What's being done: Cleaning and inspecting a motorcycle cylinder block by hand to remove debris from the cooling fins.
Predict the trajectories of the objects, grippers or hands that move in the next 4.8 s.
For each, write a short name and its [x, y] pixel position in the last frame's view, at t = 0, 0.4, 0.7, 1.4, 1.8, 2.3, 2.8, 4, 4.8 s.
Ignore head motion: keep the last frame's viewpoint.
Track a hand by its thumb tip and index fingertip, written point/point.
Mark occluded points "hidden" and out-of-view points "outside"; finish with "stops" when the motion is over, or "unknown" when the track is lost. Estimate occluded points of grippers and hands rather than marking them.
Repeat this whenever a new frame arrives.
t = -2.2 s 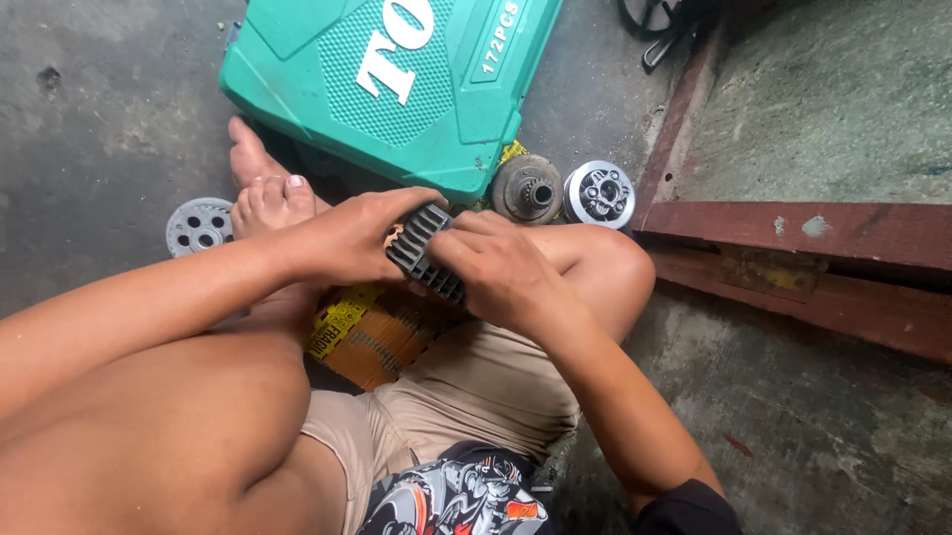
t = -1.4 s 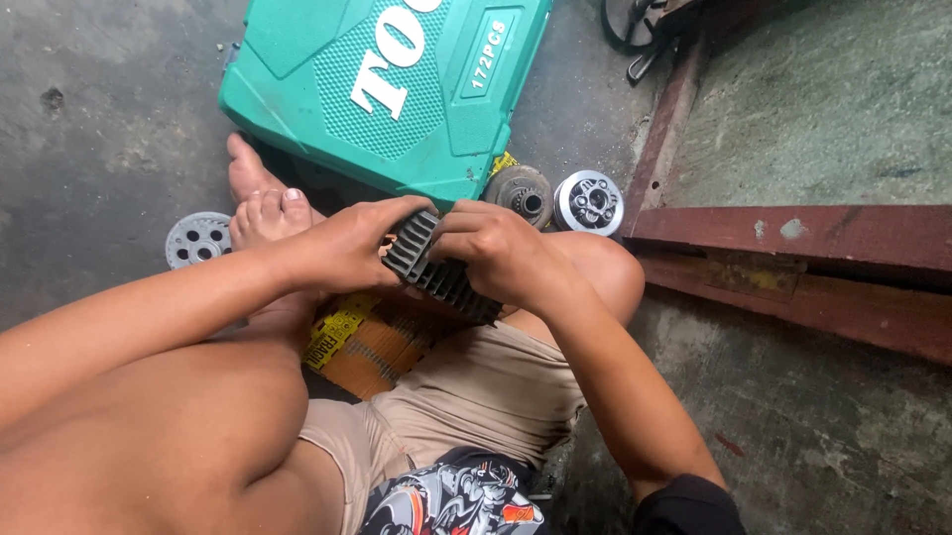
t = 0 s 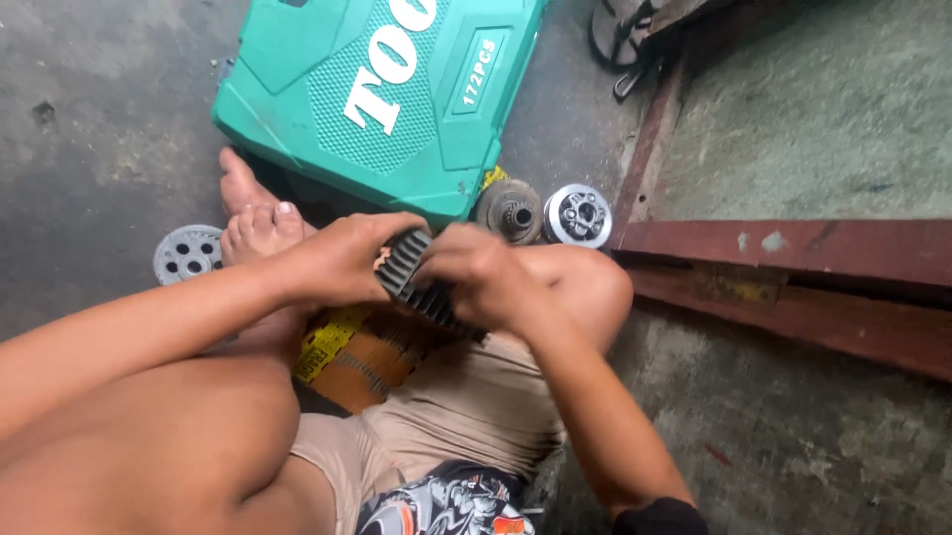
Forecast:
finned gray cylinder block: [425, 281] [419, 281] [418, 278] [414, 277] [416, 275] [441, 293] [431, 281] [429, 281] [416, 273]
folded dark sandpaper piece: hidden hidden hidden hidden hidden [520, 297] [486, 293] hidden hidden
right hand: [451, 273]/[427, 283] [441, 291]/[419, 303] [437, 296]/[416, 294] [438, 300]/[411, 297] [441, 307]/[411, 308] [488, 292]/[493, 290] [460, 278]/[455, 282] [464, 257]/[442, 279] [451, 290]/[425, 306]

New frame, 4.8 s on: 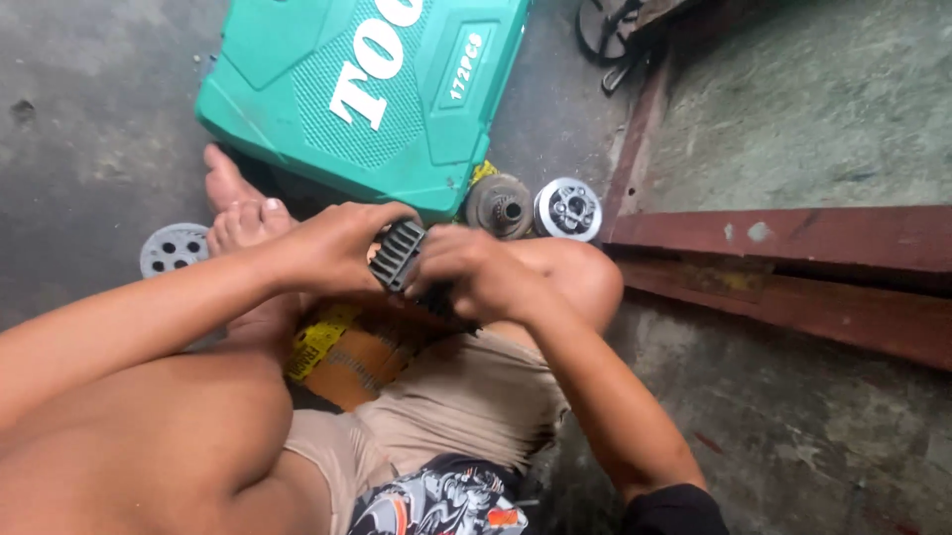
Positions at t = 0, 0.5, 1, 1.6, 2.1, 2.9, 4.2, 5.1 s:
finned gray cylinder block: [412, 267] [410, 264] [433, 276] [406, 267] [425, 272] [412, 265] [429, 281] [431, 280]
left hand: [395, 301]/[414, 220] [398, 301]/[415, 214] [403, 303]/[415, 216] [397, 307]/[409, 221] [398, 296]/[411, 218] [389, 290]/[409, 218] [373, 304]/[413, 225] [396, 312]/[421, 227]
right hand: [446, 284]/[420, 299] [453, 307]/[420, 293] [462, 249]/[444, 264] [441, 286]/[413, 311] [463, 264]/[435, 279] [456, 281]/[426, 291] [489, 280]/[496, 270] [480, 293]/[487, 283]

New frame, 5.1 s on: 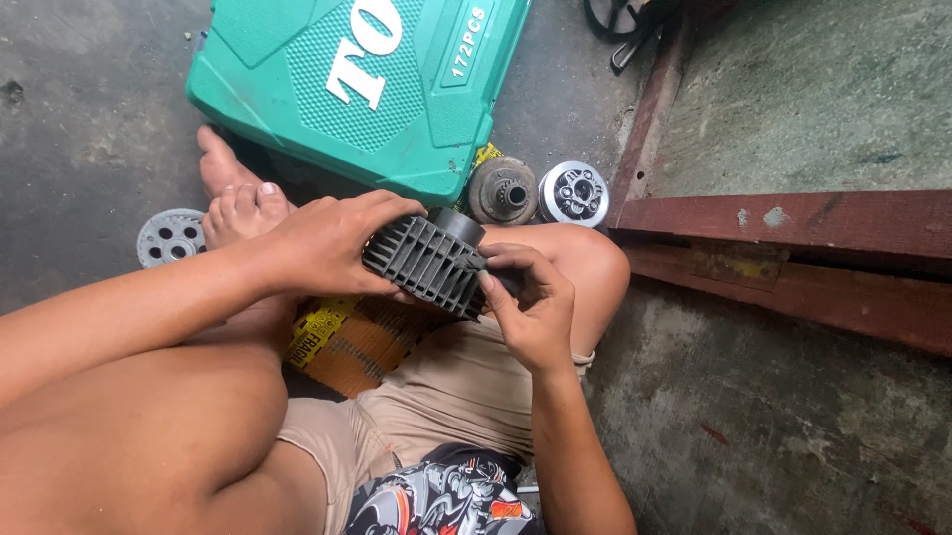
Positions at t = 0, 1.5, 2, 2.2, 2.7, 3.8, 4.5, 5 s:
finned gray cylinder block: [428, 263] [415, 258] [416, 248] [420, 256] [416, 244] [409, 243] [414, 259] [409, 253]
right hand: [479, 277]/[486, 267] [429, 260]/[430, 264] [435, 275]/[421, 284] [445, 244]/[434, 252] [422, 286]/[412, 283] [433, 275]/[411, 279] [430, 257]/[430, 254] [457, 274]/[421, 270]

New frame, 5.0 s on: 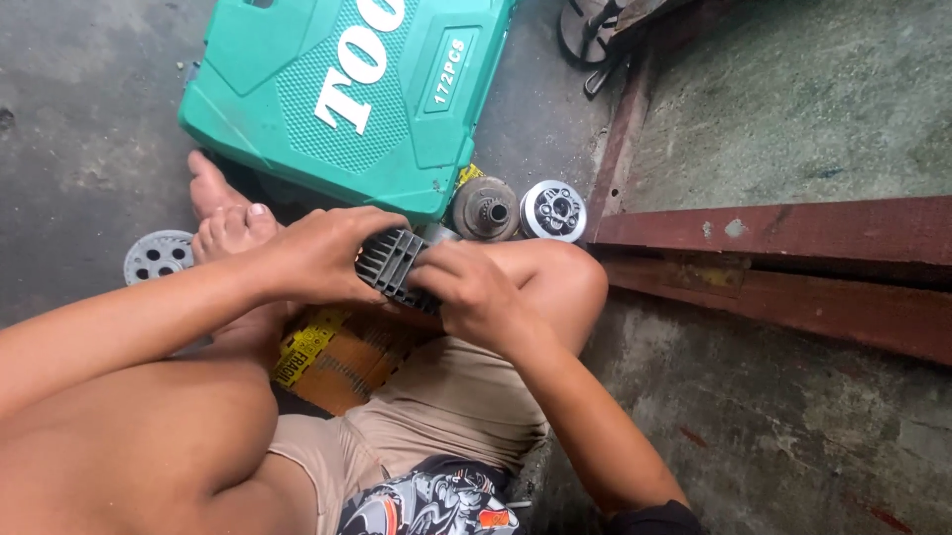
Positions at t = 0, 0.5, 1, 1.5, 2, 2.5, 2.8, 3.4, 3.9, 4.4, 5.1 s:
finned gray cylinder block: [400, 267] [399, 262] [406, 264] [396, 261] [400, 261] [423, 279] [423, 280] [422, 280] [409, 276] stops
folded dark sandpaper piece: hidden hidden hidden hidden hidden [516, 265] [514, 283] [487, 278] [466, 268] [447, 259] [430, 267]
right hand: [446, 285]/[412, 282] [443, 292]/[405, 281] [446, 260]/[421, 247] [435, 288]/[405, 286] [447, 286]/[414, 277] [507, 257]/[503, 245] [499, 276]/[502, 271] [462, 263]/[465, 262] [441, 272]/[435, 266] [452, 267]/[443, 255] [440, 278]/[429, 259]

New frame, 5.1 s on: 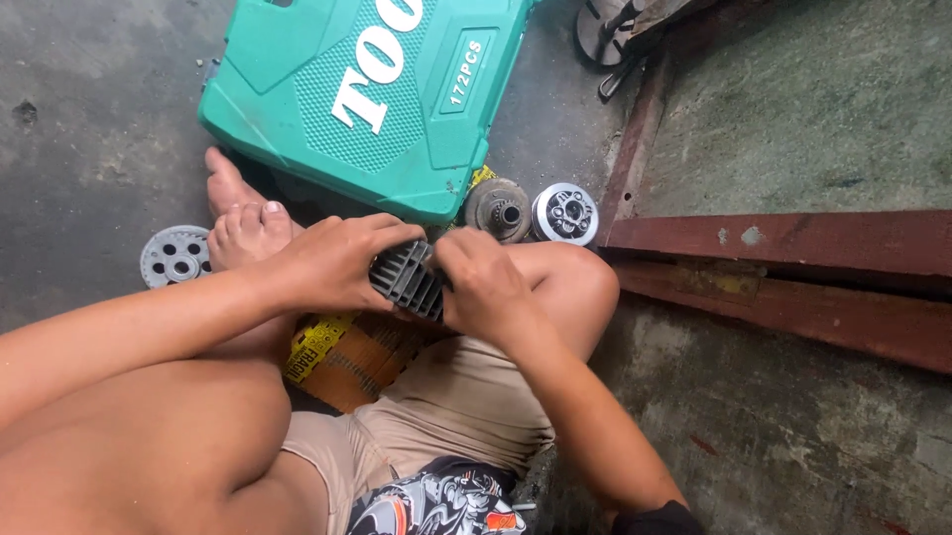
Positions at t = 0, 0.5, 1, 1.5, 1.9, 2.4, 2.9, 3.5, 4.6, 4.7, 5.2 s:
folded dark sandpaper piece: [439, 272] [446, 266] [479, 262] [473, 273] [468, 273] [462, 273] [456, 273] [452, 275] [505, 295] [504, 302] [483, 288]
right hand: [448, 283]/[438, 264] [444, 261]/[443, 264] [450, 264]/[459, 260] [446, 261]/[457, 262] [427, 268]/[427, 278] [425, 266]/[426, 275] [434, 275]/[437, 270] [425, 261]/[435, 264] [481, 289]/[489, 279] [478, 296]/[485, 287] [458, 286]/[462, 274]

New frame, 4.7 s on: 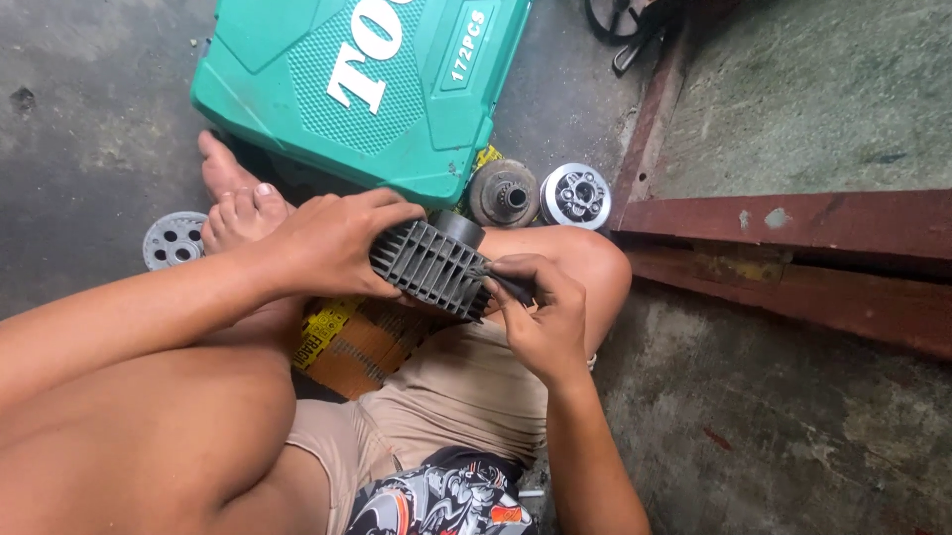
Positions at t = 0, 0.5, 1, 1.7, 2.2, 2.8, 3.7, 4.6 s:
finned gray cylinder block: [433, 266] [436, 261] [432, 251] [440, 253] [444, 253] [447, 248] [443, 239] [440, 250]
folded dark sandpaper piece: [512, 285] [489, 270] [456, 265] [473, 262] [473, 260] [491, 257] hidden [472, 253]
left hand: [393, 297]/[418, 216] [401, 300]/[426, 215] [391, 286]/[427, 209] [391, 282]/[419, 216] [404, 287]/[413, 223] [422, 279]/[446, 205] [422, 280]/[449, 205] [419, 289]/[441, 212]
right hand: [484, 279]/[492, 269] [462, 268]/[466, 255] [447, 267]/[442, 260] [459, 258]/[455, 252] [474, 251]/[461, 248] [471, 253]/[466, 249] [446, 257]/[442, 252] [457, 245]/[452, 241]

